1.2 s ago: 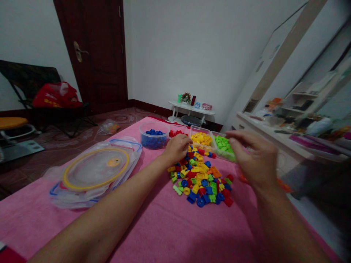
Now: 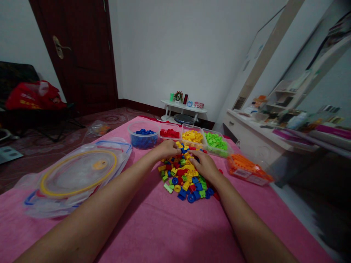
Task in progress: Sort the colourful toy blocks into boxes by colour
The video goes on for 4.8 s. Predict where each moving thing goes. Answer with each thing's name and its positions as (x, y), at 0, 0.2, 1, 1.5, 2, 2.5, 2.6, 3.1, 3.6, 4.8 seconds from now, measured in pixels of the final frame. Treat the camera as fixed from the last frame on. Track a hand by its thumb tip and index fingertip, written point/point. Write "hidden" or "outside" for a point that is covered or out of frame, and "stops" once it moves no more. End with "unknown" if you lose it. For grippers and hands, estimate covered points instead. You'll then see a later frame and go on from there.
orange toy blocks: hidden hidden hidden (204, 167) (204, 167) (206, 160) (206, 159) (216, 157) (227, 155) hidden
left hand: (179, 153)/(176, 157) (183, 155)/(177, 157) (192, 147)/(189, 145) (183, 152)/(183, 155) stops
right hand: (191, 158)/(188, 152) (192, 160)/(189, 158) (186, 158)/(185, 149) (195, 140)/(200, 139) (199, 144)/(197, 143) (205, 164)/(202, 160) (204, 162)/(201, 157) (198, 171)/(195, 168) (224, 157)/(225, 158) (195, 161)/(190, 158)

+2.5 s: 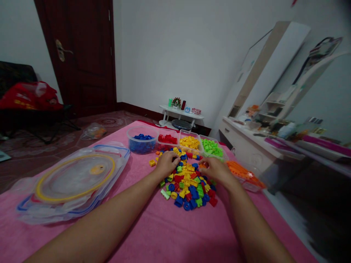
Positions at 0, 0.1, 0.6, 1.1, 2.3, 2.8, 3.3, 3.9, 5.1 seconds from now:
orange toy blocks: (202, 167) (202, 165) (212, 163) (222, 161) hidden hidden hidden hidden hidden
small orange toy block: hidden hidden hidden hidden hidden hidden (202, 160) (248, 162) hidden
right hand: (201, 170)/(199, 166) (201, 168)/(197, 163) (194, 177)/(191, 173) (220, 164)/(220, 164) (192, 167)/(187, 163) (192, 172)/(187, 168) (201, 163)/(199, 161) (247, 165)/(245, 159) (232, 164)/(230, 162)

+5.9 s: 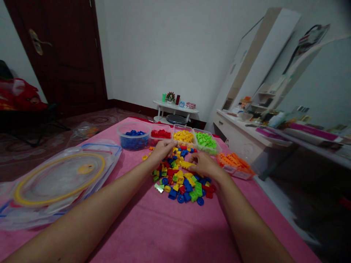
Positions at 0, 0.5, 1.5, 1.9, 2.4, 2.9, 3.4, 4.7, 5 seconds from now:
handful of yellow blocks: (186, 165) (188, 161) (183, 150) (178, 154) (186, 135) hidden hidden hidden hidden
left hand: (178, 142)/(179, 149) (182, 189)/(183, 179) (177, 139)/(182, 153) (177, 138)/(186, 146) (187, 129)/(187, 132) (195, 133)/(192, 135) (194, 147)/(189, 148) (179, 152)/(176, 151) (173, 141)/(164, 145)
right hand: (189, 168)/(189, 166) (190, 167)/(192, 165) (187, 153)/(189, 148) (185, 151)/(185, 145) (214, 136)/(212, 136) (209, 144)/(207, 144) (202, 152)/(201, 148) (199, 149)/(197, 147) (198, 150)/(194, 149)

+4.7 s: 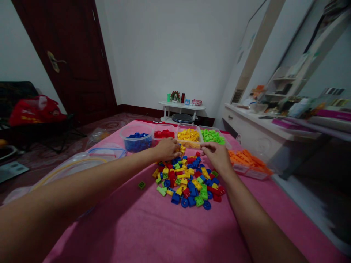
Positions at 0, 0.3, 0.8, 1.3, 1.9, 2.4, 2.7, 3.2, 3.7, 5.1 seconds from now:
pile of mixed toy blocks: (185, 180) (185, 180) (185, 180) (185, 180) (185, 180) (185, 180) (185, 180) (176, 173) (175, 173) (175, 181)
left hand: (182, 152)/(179, 151) (174, 141)/(166, 146) (177, 154)/(171, 157) (186, 150)/(183, 149) (187, 149)/(183, 149) (183, 149)/(178, 149) (180, 153)/(173, 156) (228, 206)/(215, 184) (219, 190)/(217, 185) (167, 159)/(171, 158)
right hand: (203, 148)/(200, 146) (201, 149)/(198, 148) (189, 157)/(191, 150) (193, 155)/(191, 154) (193, 154)/(192, 156) (194, 155)/(192, 156) (199, 152)/(197, 152) (215, 139)/(212, 140) (211, 143)/(209, 144) (194, 168)/(192, 168)

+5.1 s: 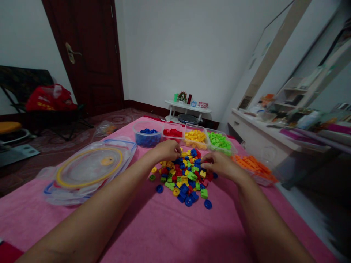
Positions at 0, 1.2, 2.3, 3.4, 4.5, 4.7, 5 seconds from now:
handful of red blocks: hidden (205, 147) (187, 152) hidden hidden hidden hidden
left hand: (178, 156)/(180, 156) (186, 150)/(188, 150) (186, 141)/(191, 144) (183, 126)/(183, 124) (188, 161)/(193, 160) (191, 161)/(193, 159) (191, 161)/(191, 160)
right hand: (203, 167)/(201, 167) (201, 148)/(201, 142) (186, 151)/(187, 139) (220, 138)/(218, 136) (203, 166)/(200, 160) (204, 168)/(195, 164) (202, 169)/(193, 167)

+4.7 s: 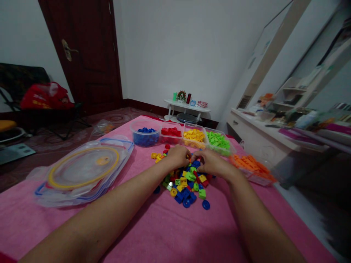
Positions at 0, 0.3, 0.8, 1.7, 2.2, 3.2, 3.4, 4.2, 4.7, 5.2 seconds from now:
handful of blue blocks: (196, 164) (194, 164) (202, 155) (199, 148) hidden hidden hidden hidden hidden hidden
left hand: (189, 161)/(191, 159) (190, 161)/(189, 160) (186, 154)/(190, 153) (195, 141)/(195, 152) unknown
right hand: (202, 168)/(193, 164) (200, 169)/(191, 167) (202, 161)/(202, 160) (196, 153)/(195, 150) (192, 148)/(190, 141) (217, 155)/(213, 152) (224, 169)/(218, 163) (205, 166)/(205, 165) (197, 162)/(189, 161) (195, 168)/(186, 166)

